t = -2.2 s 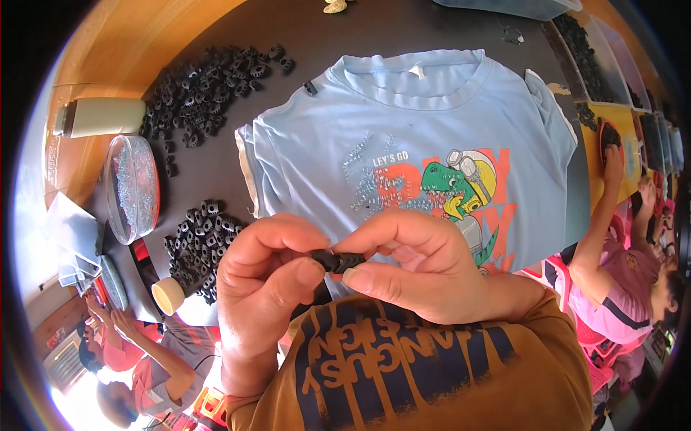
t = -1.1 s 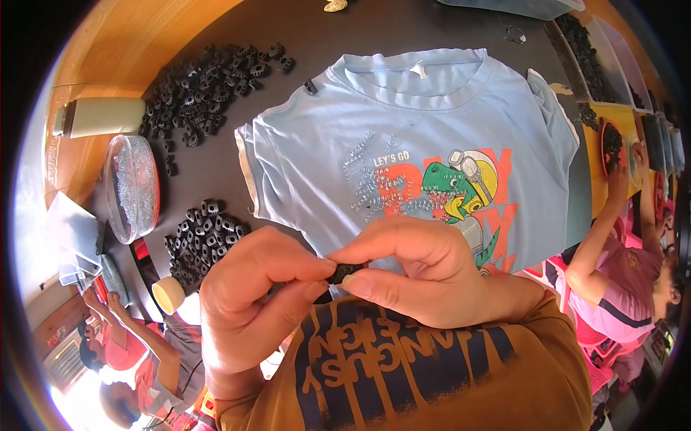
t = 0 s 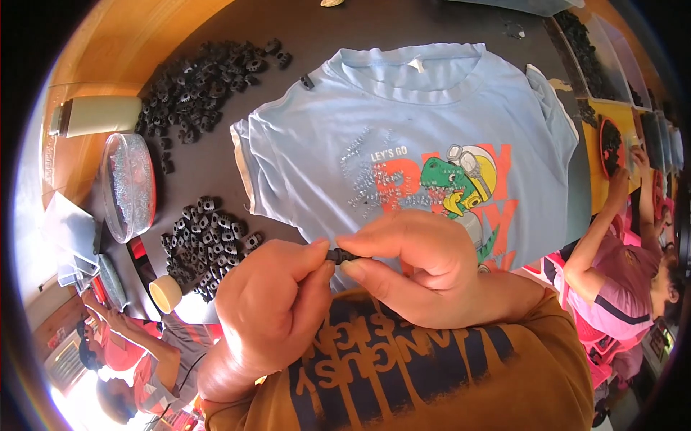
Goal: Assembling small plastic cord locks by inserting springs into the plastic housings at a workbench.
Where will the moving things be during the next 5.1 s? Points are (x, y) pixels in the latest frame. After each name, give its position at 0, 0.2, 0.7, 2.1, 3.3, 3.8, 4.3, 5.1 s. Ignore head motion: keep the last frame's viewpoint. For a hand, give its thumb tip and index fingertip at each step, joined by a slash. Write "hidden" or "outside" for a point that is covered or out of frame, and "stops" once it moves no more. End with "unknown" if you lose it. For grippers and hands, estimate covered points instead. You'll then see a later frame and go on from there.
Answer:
black plastic cord lock housing: hidden hidden hidden hidden hidden (323, 232) (330, 305) (328, 298)
left hand: (320, 266)/(320, 250) (324, 264)/(317, 238) (337, 253)/(318, 223) outside (266, 73)/(269, 58) (303, 244)/(311, 212) (299, 215)/(298, 201) (330, 177)/(329, 165)
right hand: (356, 268)/(341, 246) (356, 263)/(340, 234) (363, 248)/(332, 235) (358, 253)/(327, 249) (360, 250)/(333, 247) (356, 261)/(336, 202) (340, 314)/(331, 291) (338, 313)/(330, 288)

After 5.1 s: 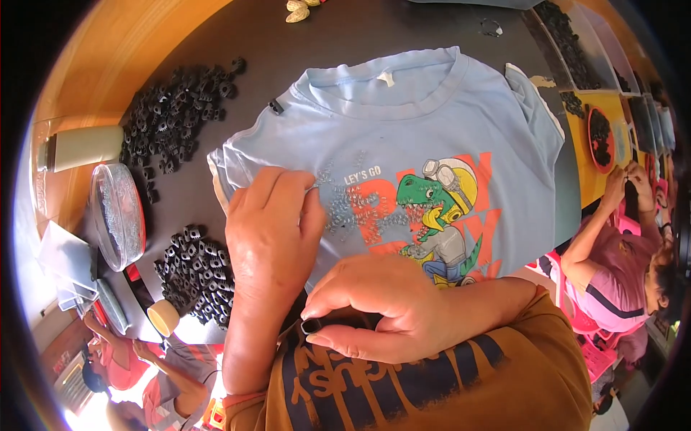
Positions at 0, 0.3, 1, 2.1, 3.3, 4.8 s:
black plastic cord lock housing: (312, 325) (330, 297) (331, 288) (327, 296) (329, 287) (328, 306)
small metal spring: hidden (309, 215) (310, 297) (318, 298) (320, 290) hidden
black plastic cord lock plunger: hidden hidden hidden hidden (272, 269) (312, 312)
left hand: (310, 199)/(308, 188) (301, 223)/(298, 209) (294, 295)/(306, 265) (206, 152)/(207, 136) (253, 274)/(267, 253) (293, 316)/(302, 304)
right hand: (324, 338)/(313, 316) (335, 313)/(326, 288) (332, 304)/(330, 279) (331, 310)/(321, 290) (331, 306)/(325, 283) (332, 320)/(321, 300)

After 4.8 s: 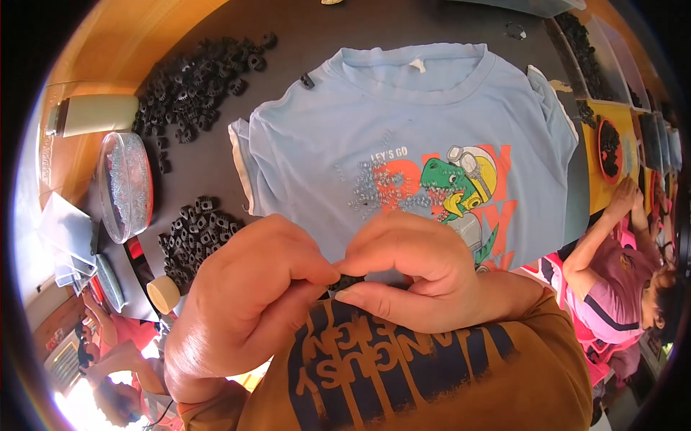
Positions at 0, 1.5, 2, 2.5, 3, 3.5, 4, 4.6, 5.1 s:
black plastic cord lock housing: (348, 282) (345, 262) (347, 260) (353, 248) outside hidden hidden hidden hidden
black plastic cord lock plunger: (331, 288) (332, 260) hidden hidden hidden hidden hidden hidden hidden
black plastic cord lock housing: hidden hidden hidden hidden hidden hidden hidden (356, 222) (332, 316)
left hand: (310, 292)/(322, 278) (316, 269)/(318, 251) (335, 281)/(329, 244) (338, 253)/(333, 231) outside (285, 19)/(286, 16) (254, 71)/(255, 55) (337, 240)/(343, 220) (320, 193)/(322, 186)
right hand: (350, 298)/(342, 275) (352, 275)/(345, 253) (353, 278)/(349, 264) (356, 266)/(349, 254) (366, 242)/(334, 237) (362, 270)/(334, 262) (362, 257)/(341, 254) (372, 249)/(360, 200) (338, 327)/(327, 304)

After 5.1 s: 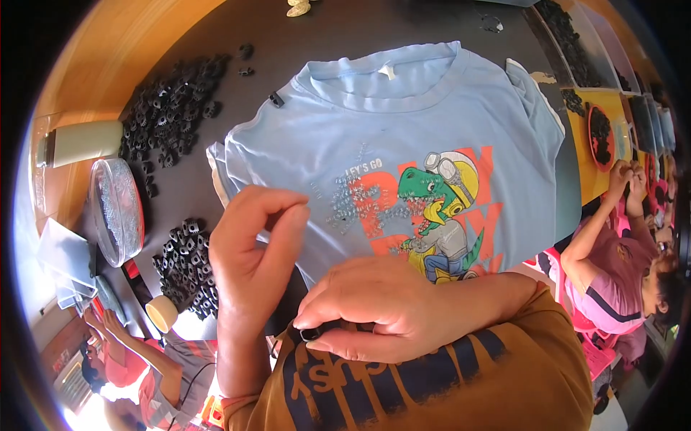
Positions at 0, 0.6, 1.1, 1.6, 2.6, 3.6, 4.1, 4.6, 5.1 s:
black plastic cord lock housing: (313, 333) (331, 290) (333, 283) (327, 295) (328, 296) (331, 288) (332, 294) (329, 302) (324, 303)
small metal spring: hidden hidden (300, 299) (308, 293) (319, 297) (322, 290) hidden hidden hidden
black plastic cord lock plunger: hidden hidden hidden hidden hidden (301, 288) (309, 295) (306, 304) (311, 303)
left hand: (295, 213)/(296, 206) (346, 160)/(339, 156) (291, 308)/(287, 284) (312, 299)/(306, 278) (240, 81)/(241, 70) (297, 310)/(298, 272) (305, 312)/(297, 282) (290, 313)/(297, 290) (299, 307)/(304, 292)
right hand: (321, 342)/(307, 322) (331, 312)/(323, 285) (334, 303)/(319, 276) (333, 306)/(321, 287) (331, 316)/(314, 284) (331, 310)/(319, 288) (330, 318)/(324, 290) (331, 318)/(322, 292) (330, 318)/(327, 294)

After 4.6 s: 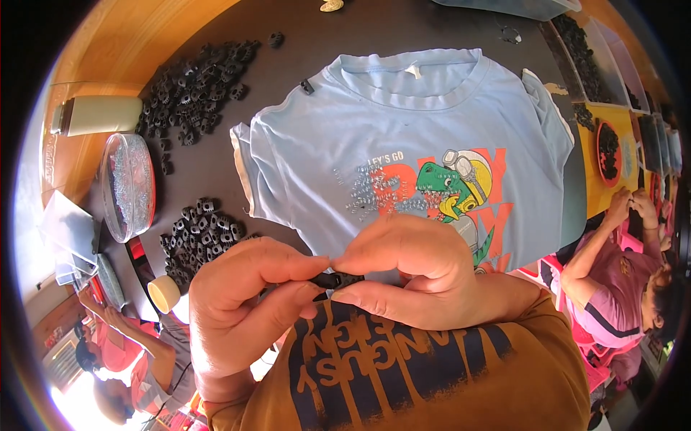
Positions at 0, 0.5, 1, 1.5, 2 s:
black plastic cord lock housing: (348, 280) (342, 282) (347, 265) (355, 248) outside
left hand: (307, 289)/(318, 265) (315, 285)/(324, 268) (342, 282)/(336, 249) (347, 254)/(337, 236) (387, 7)/outside
right hand: (347, 298)/(343, 269) (346, 299)/(347, 273) (351, 287)/(346, 268) (356, 261)/(343, 253) (360, 252)/(325, 239)

